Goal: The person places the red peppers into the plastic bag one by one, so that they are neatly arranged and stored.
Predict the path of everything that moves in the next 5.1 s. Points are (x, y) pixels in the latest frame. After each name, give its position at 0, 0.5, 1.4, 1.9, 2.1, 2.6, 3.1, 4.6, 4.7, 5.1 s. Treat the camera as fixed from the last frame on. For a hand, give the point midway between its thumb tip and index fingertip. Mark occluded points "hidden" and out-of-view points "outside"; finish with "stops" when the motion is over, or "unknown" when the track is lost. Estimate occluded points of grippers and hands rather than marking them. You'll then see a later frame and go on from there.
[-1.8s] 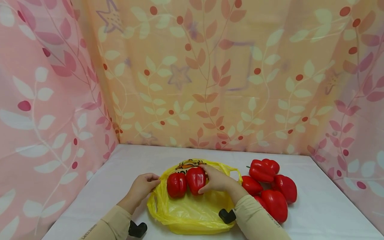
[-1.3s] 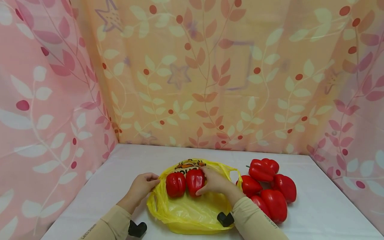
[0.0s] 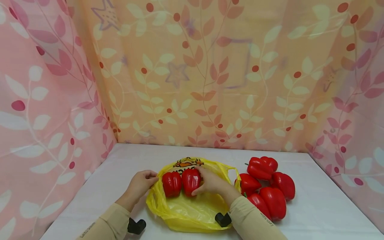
right hand: (192, 180) (194, 179) (211, 166) (242, 157) (254, 158) (287, 168) (291, 180) (288, 188) (289, 188) (292, 187)

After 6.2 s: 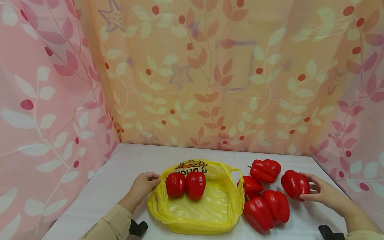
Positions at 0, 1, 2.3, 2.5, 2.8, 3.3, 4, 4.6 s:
red bell pepper: (295, 185) (280, 167) (227, 165) (221, 169) (216, 171) (214, 176) (216, 179) (216, 181)
right hand: (302, 186) (286, 167) (230, 164) (224, 167) (219, 170) (216, 175) (217, 178) (216, 181)

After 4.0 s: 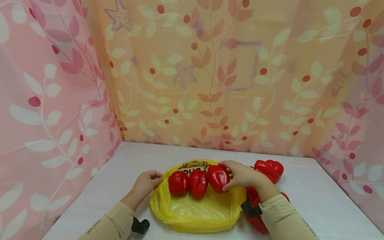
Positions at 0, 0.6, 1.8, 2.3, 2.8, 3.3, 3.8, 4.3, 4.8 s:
right hand: (220, 177) (219, 181) (218, 185) (217, 182) (219, 179) (227, 174) (247, 163) (264, 162) (266, 164)

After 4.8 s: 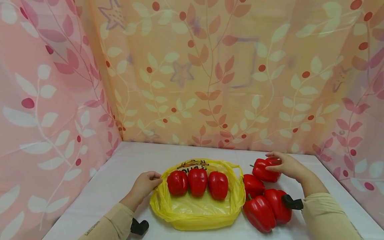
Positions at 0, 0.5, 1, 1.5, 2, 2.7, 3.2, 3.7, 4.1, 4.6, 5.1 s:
right hand: (266, 162) (264, 165) (263, 169) (263, 173) (264, 177) (271, 179) (279, 190) (282, 202) (283, 204) (283, 200) (281, 201)

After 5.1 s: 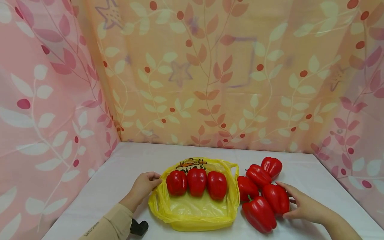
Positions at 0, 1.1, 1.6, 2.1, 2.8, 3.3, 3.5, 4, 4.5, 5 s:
red bell pepper: (276, 199) (274, 197) (277, 196) (279, 189) (257, 174) (227, 170) (217, 174) (197, 179) (188, 188) (185, 201)
right hand: (280, 199) (277, 199) (281, 197) (284, 189) (259, 174) (230, 170) (219, 173) (198, 178) (187, 187) (185, 202)

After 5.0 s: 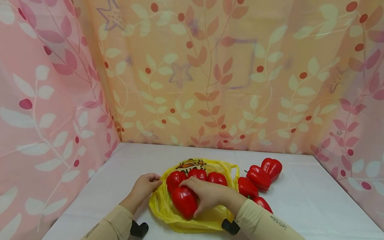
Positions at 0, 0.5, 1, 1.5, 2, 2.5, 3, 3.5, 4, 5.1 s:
red bell pepper: (185, 201) (186, 200) (185, 202) (181, 206) stops
right hand: (185, 203) (186, 201) (185, 203) (182, 207) (180, 210) (184, 209) (185, 203) (191, 192) (205, 181) (249, 176)

